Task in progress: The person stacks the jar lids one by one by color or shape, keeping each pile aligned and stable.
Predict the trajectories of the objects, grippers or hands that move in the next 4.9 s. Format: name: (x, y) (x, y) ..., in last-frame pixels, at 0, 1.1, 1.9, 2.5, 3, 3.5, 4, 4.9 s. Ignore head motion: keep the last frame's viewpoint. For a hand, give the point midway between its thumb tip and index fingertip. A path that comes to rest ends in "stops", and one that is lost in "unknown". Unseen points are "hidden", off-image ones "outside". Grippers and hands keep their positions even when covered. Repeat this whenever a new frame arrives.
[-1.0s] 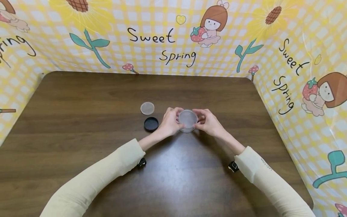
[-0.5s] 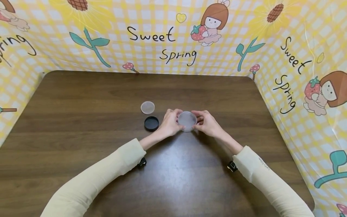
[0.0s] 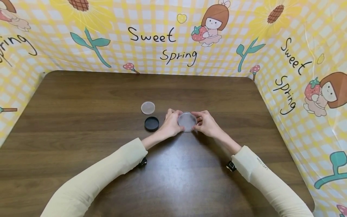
left hand: (178, 121) (180, 120) (161, 107) (141, 102) (137, 106) (140, 107) (140, 107) (143, 104)
right hand: (186, 121) (187, 118) (169, 111) (155, 106) (148, 105) (145, 107) (145, 107) (148, 104)

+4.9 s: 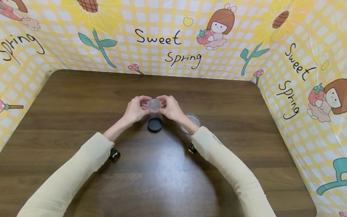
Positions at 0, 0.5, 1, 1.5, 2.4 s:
small translucent jar lid: (154, 105) (159, 106) (169, 111) (178, 114) (191, 122)
left hand: (147, 105) (152, 107) (161, 111) (170, 115) (184, 122)
right hand: (152, 105) (157, 106) (166, 111) (176, 115) (188, 122)

